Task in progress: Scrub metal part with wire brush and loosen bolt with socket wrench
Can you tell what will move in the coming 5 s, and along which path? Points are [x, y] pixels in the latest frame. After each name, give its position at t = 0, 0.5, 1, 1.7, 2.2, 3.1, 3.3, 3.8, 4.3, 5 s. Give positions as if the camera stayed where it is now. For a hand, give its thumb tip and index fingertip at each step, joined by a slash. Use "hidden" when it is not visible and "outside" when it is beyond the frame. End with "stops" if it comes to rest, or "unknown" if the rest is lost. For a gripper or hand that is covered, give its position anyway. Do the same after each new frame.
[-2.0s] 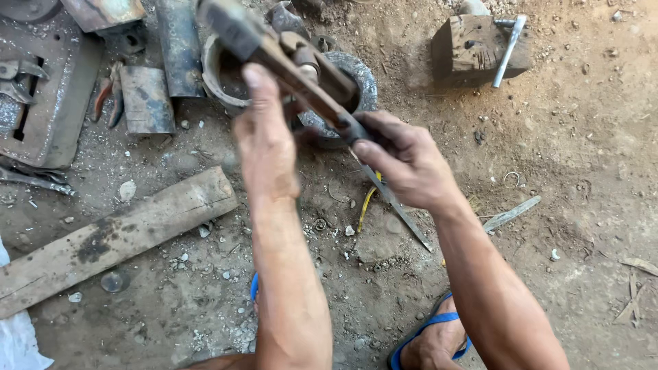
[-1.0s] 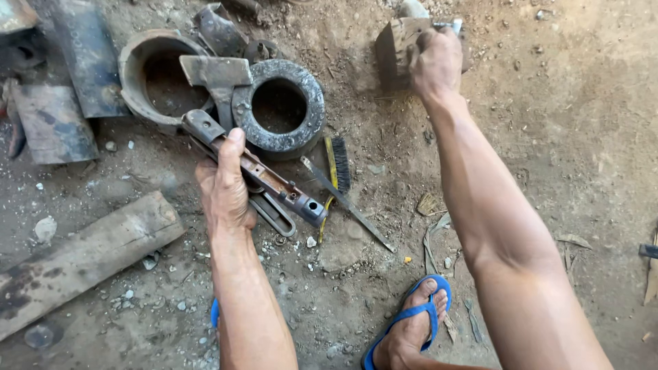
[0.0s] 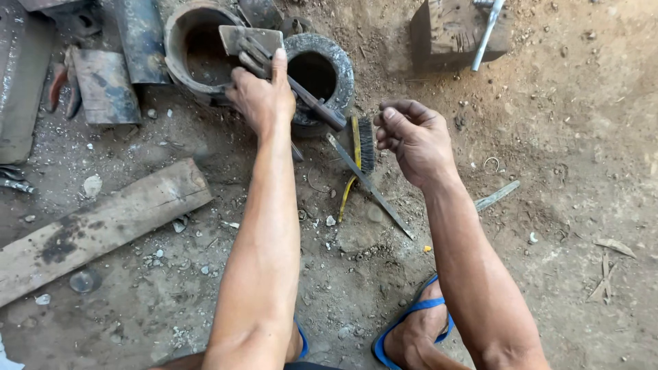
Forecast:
rusty metal lever assembly: [295, 89] [275, 83] stops
yellow wire brush: [359, 156] [359, 156] [357, 149] [440, 78] [318, 149] [279, 149] [287, 139] [290, 168] [275, 138] [323, 137]
small dark bolt: hidden hidden hidden hidden [268, 134] [266, 156] [265, 161] hidden hidden [243, 143]
long thin metal blade: [370, 186] [370, 186] [372, 186] [406, 167] [392, 164] [362, 158] stops
left hand: [280, 50]/[252, 73] [372, 98]/[372, 81] [334, 88]/[341, 79] outside [281, 143]/[281, 123] [281, 170]/[282, 161] [277, 171]/[277, 159] [271, 159]/[270, 150] [267, 159]/[267, 153] [249, 153]/[252, 138]
right hand: [385, 113]/[382, 109] [378, 95]/[375, 96] [353, 138]/[380, 139] [434, 77]/[475, 63] [308, 180]/[308, 137] [300, 176]/[302, 166] [310, 165]/[311, 151] [308, 188]/[312, 177] [289, 166]/[295, 150] [339, 154]/[331, 154]

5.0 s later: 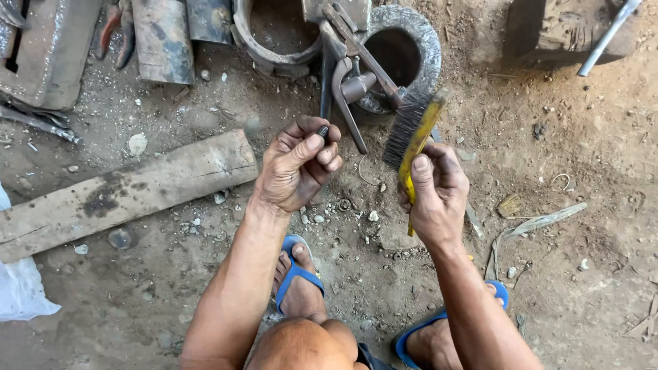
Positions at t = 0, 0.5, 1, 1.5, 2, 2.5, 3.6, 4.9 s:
yellow wire brush: [415, 139] [360, 142] [394, 116] [365, 144] [376, 113] [367, 155] [375, 117] [370, 154]
small dark bolt: [323, 133] [331, 137] [339, 141] [335, 120] [340, 145] [339, 134] [327, 134] [321, 134]
left hand: [319, 140]/[325, 124] [331, 147]/[333, 133] [336, 148]/[338, 134] [336, 133]/[329, 120] [339, 147]/[335, 132] [334, 139]/[332, 125] [325, 143]/[322, 129] [319, 141]/[317, 125]
right hand: [423, 157]/[411, 155] [375, 167]/[374, 154] [391, 164]/[390, 149] [377, 173]/[375, 158] [377, 153]/[388, 132] [376, 184]/[380, 173] [371, 158]/[369, 142] [376, 181]/[379, 169]

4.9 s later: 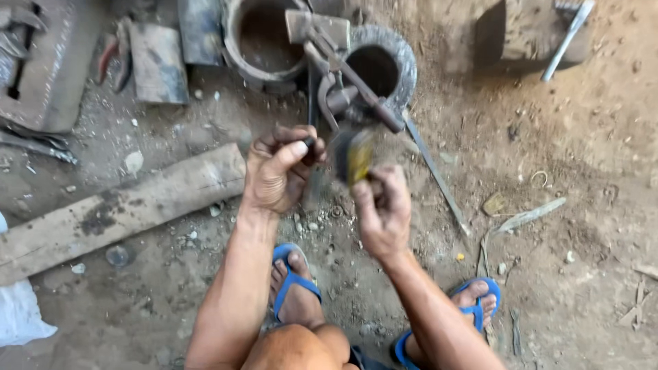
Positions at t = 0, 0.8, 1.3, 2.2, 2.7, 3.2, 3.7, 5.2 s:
yellow wire brush: [356, 158] [339, 149] [348, 155] [337, 166] [336, 138] [342, 148] [365, 135] [371, 138]
small dark bolt: [308, 142] [310, 144] [310, 146] hidden hidden hidden [324, 145] [325, 138]
left hand: [306, 148]/[305, 133] [307, 158]/[304, 147] [308, 152]/[303, 143] [308, 145]/[305, 139] [306, 149]/[305, 138] [316, 152]/[311, 141] [323, 151]/[320, 140] [320, 144]/[322, 131]
right hand: [363, 184]/[364, 173] [352, 178]/[350, 171] [359, 180]/[359, 170] [345, 191]/[349, 176] [348, 171]/[347, 160] [350, 175]/[356, 164] [376, 165]/[374, 150] [378, 169]/[374, 157]

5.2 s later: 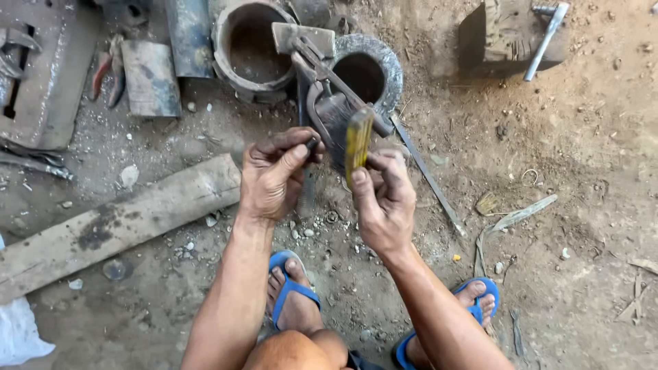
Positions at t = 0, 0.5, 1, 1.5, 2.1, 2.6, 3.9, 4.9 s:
yellow wire brush: [355, 142] [351, 128] [338, 114] [348, 147] [346, 152] [369, 143] [324, 128] [333, 161]
left hand: [306, 150]/[308, 137] [312, 150]/[307, 141] [309, 148]/[306, 137] [307, 147]/[302, 140] [307, 144]/[305, 139] [300, 146]/[298, 133] [306, 149]/[295, 145] [306, 151]/[296, 149]
right hand: [363, 172]/[359, 161] [361, 160]/[360, 147] [341, 152]/[347, 139] [356, 177]/[359, 169] [355, 183]/[360, 179] [378, 170]/[377, 160] [335, 160]/[340, 146] [341, 186]/[346, 174]

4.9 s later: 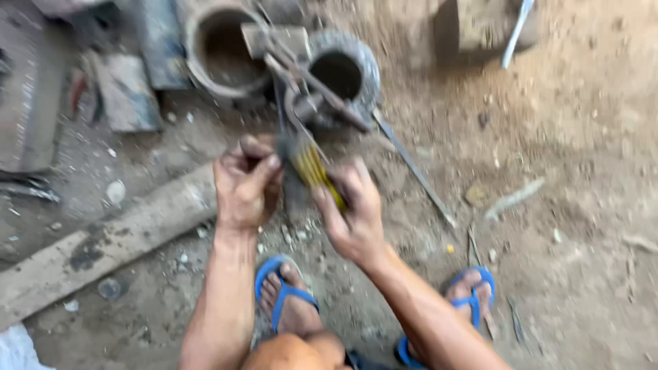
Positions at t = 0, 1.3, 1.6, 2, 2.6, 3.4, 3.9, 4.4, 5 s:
yellow wire brush: [307, 164] [346, 129] [329, 128] [303, 168] [324, 159] [283, 170] [333, 161] [281, 147] [320, 149]
small dark bolt: hidden [288, 162] [296, 169] [293, 167] [288, 164] [281, 163] [276, 163] [290, 176] [291, 160]
left hand: [281, 156]/[271, 155] [283, 166]/[288, 155] [293, 173]/[294, 163] [294, 166]/[292, 158] [279, 163]/[287, 163] [281, 161]/[281, 158] [268, 158]/[277, 157] [281, 167]/[278, 165] [282, 161]/[281, 160]
right hand: [318, 189]/[321, 177] [352, 166]/[348, 147] [336, 164]/[341, 144] [320, 186]/[327, 163] [337, 180]/[342, 156] [304, 190]/[311, 163] [342, 182]/[349, 169] [300, 177]/[308, 158] [327, 181]/[333, 161]

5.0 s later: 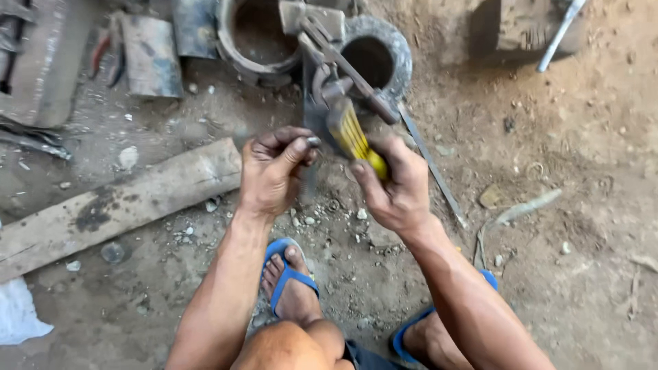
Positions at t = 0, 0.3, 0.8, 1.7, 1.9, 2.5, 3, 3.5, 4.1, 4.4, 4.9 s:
yellow wire brush: [347, 132] [354, 138] [332, 146] [340, 126] [367, 133] [394, 119] [373, 128] [354, 130] [333, 149] [325, 158] [315, 145]
small dark bolt: [314, 141] [309, 142] [309, 140] [309, 137] [303, 141] [304, 147] [298, 154] [300, 154] [292, 147] [289, 143] hidden
left hand: [305, 141]/[303, 140] [302, 140]/[303, 134] [295, 132]/[305, 136] [307, 128]/[313, 142] [294, 133]/[303, 137] [300, 152]/[305, 138] [291, 155]/[298, 142] [294, 159]/[292, 152] [300, 147]/[294, 141] [286, 143]/[280, 137] [285, 144]/[279, 137]
right hand: [350, 165]/[358, 146] [362, 166]/[364, 158] [347, 169]/[354, 152] [347, 163]/[358, 146] [370, 161]/[377, 153] [396, 148]/[394, 145] [373, 157]/[373, 151] [358, 168]/[353, 160] [342, 182]/[345, 173] [331, 193]/[337, 183] [321, 183]/[327, 173]

